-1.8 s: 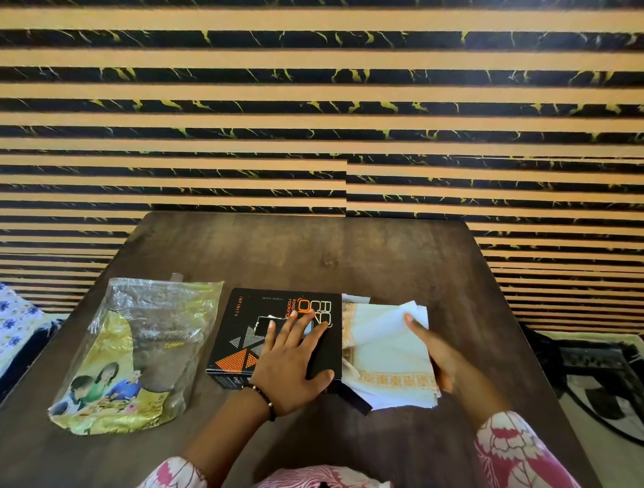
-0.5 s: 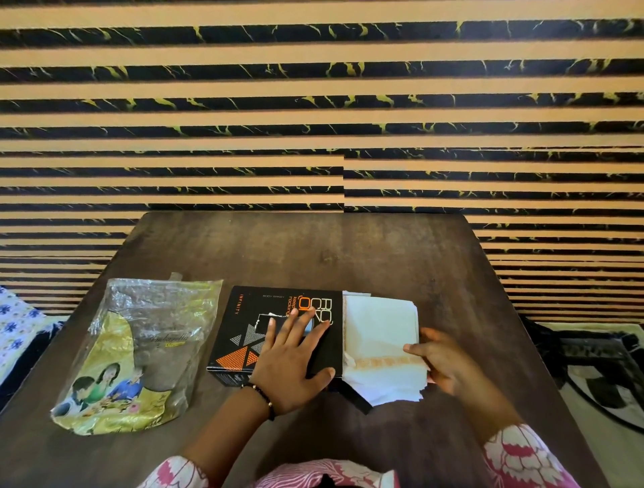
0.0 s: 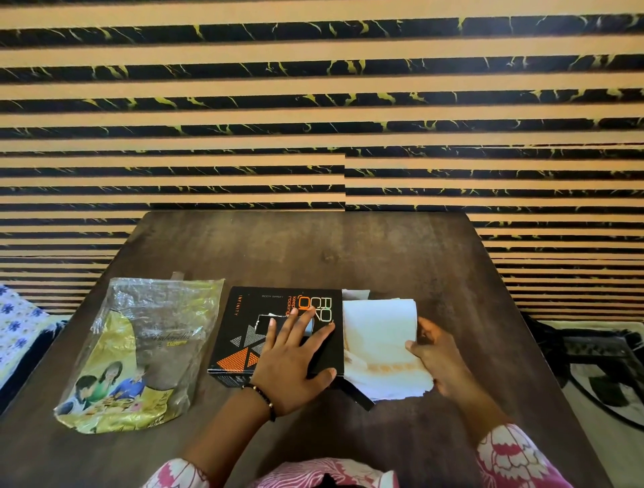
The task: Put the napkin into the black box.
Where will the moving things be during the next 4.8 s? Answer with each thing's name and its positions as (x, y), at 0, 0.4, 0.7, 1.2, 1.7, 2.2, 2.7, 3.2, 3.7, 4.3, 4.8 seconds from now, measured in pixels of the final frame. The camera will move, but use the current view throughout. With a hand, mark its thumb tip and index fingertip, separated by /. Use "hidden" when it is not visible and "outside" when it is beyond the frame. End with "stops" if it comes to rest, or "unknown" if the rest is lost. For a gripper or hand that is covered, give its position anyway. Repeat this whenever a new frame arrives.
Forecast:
stack of white napkins with orange border: (382, 348) (375, 346) (373, 347) (376, 351) (371, 349) (379, 343) (379, 342) (407, 325) (401, 265) (407, 322) (411, 327)
left hand: (333, 366)/(332, 316) (334, 368)/(332, 315) (332, 368)/(330, 316) (335, 379)/(336, 323) (337, 381)/(336, 325) (336, 384)/(336, 327) (341, 380)/(337, 326) (386, 295)/(377, 279) (333, 275)/(381, 285) (366, 336)/(363, 292) (326, 284)/(367, 307)
right hand: (405, 344)/(406, 320) (391, 337)/(393, 321) (389, 341)/(394, 338) (398, 350)/(399, 354) (382, 344)/(387, 349) (395, 339)/(395, 341) (401, 337)/(395, 339) (431, 330)/(424, 320) (443, 312)/(440, 281) (450, 347)/(419, 314) unknown

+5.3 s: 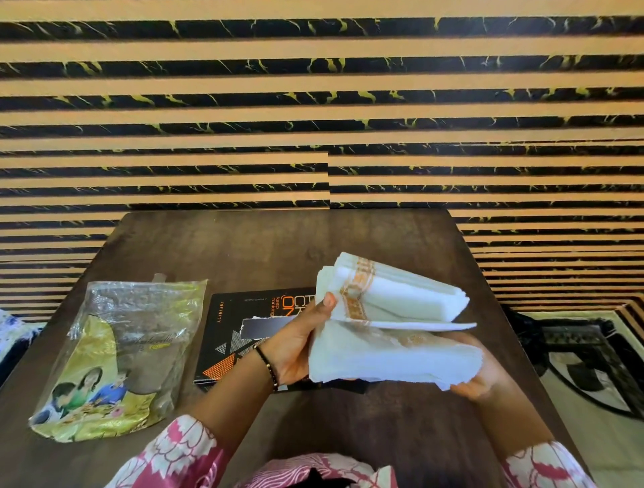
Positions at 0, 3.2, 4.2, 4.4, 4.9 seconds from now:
stack of white napkins with orange border: (390, 324) (390, 382) (403, 386) (404, 382) (416, 378)
black box with orange triangles: (268, 337) (278, 356) (291, 357) stops
left hand: (340, 302)/(369, 306) (323, 357)/(311, 344) (339, 346)/(325, 339) (338, 346)/(326, 339) (341, 350)/(333, 343)
right hand: (418, 327)/(408, 321) (408, 378)/(400, 370) (399, 382)/(398, 373) (408, 364)/(435, 338) (358, 394)/(345, 378)

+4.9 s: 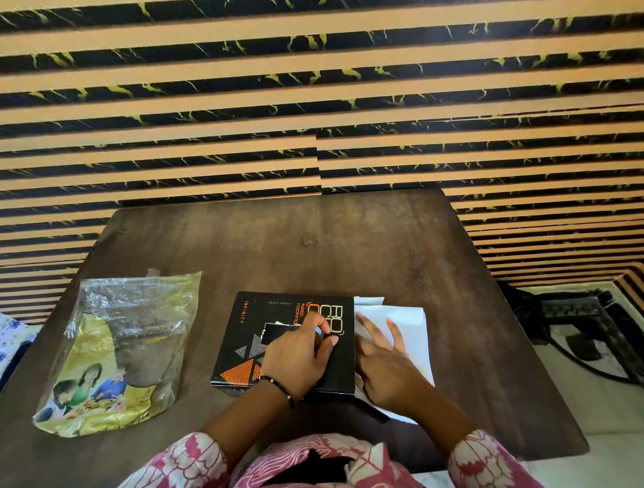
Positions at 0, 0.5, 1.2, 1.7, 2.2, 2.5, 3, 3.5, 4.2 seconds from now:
stack of white napkins with orange border: (399, 354) (389, 360) (368, 358) (349, 357) (299, 339) (279, 337) stops
left hand: (336, 333)/(328, 327) (334, 331)/(326, 325) (334, 330)/(325, 323) (329, 328)/(325, 321) (294, 320)/(308, 314) (328, 336)/(325, 310) (376, 375)/(378, 309) (366, 364)/(365, 309) (363, 353)/(353, 299)
right hand: (355, 375)/(343, 361) (416, 348)/(416, 340) (384, 339)/(387, 328) (364, 354)/(365, 343) (340, 358)/(329, 352) (381, 336)/(376, 322) (384, 340)/(364, 329) (393, 341)/(395, 317) (357, 332)/(361, 308)

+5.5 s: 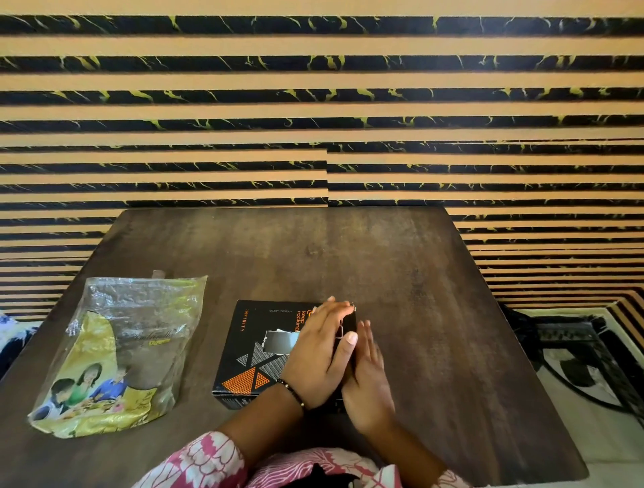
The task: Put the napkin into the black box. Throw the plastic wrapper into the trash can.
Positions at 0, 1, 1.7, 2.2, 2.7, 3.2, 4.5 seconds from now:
black box with orange triangles: (287, 351) (289, 254) (286, 207) stops
clear and yellow plastic wrapper: (121, 354) (121, 354) (121, 354) (121, 354) (131, 356) (256, 314) (292, 321)
left hand: (353, 328)/(352, 303) (298, 245)/(291, 223) (289, 198)/(289, 181) (268, 273)/(254, 254) (235, 368)/(210, 348) (306, 354)/(290, 318) (288, 371)/(276, 340)
right hand: (344, 350)/(358, 318) (306, 252)/(312, 239) (299, 199)/(302, 181) (293, 273)/(300, 245) (308, 404)/(301, 365) (340, 339)/(347, 307) (311, 376)/(310, 343)

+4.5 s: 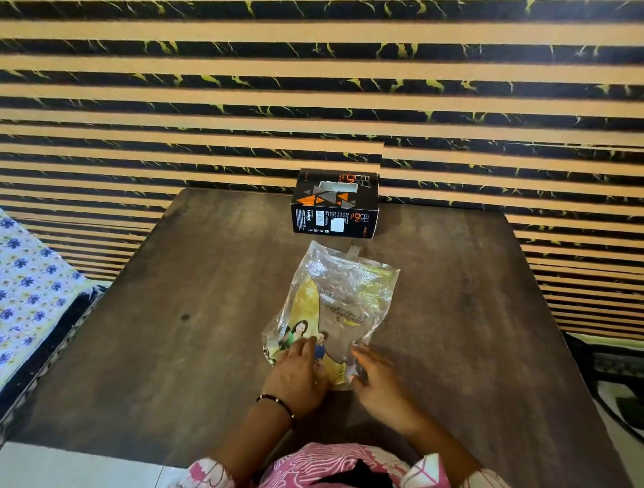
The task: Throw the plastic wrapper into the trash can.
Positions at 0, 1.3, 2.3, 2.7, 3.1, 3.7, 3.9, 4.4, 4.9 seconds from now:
clear and yellow plastic wrapper: (330, 314) (333, 327) (340, 349) (347, 349) (349, 361) (431, 465) outside outside outside
left hand: (325, 364)/(316, 331) (325, 374)/(337, 339) (332, 376)/(347, 342) (341, 378)/(341, 364) (342, 381)/(335, 310) outside/(429, 399) outside/(519, 443) outside outside
right hand: (348, 372)/(349, 339) (345, 389)/(352, 338) (336, 399)/(344, 338) (343, 385)/(348, 345) (340, 388)/(348, 353) outside outside outside outside

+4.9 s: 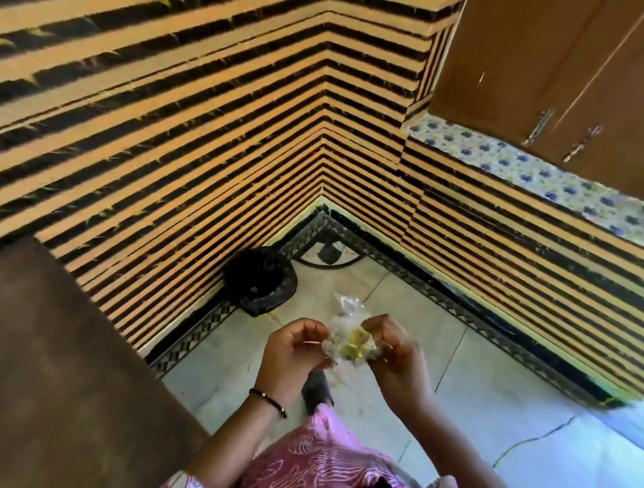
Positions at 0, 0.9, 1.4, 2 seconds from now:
clear and yellow plastic wrapper: (350, 337) (271, 197) (255, 226) (248, 280)
left hand: (331, 354)/(332, 342) (237, 229)/(242, 226) (244, 255)/(243, 261) (256, 296)/(246, 294)
right hand: (363, 350)/(362, 348) (278, 202)/(269, 190) (260, 222)/(262, 227) (266, 288)/(252, 288)

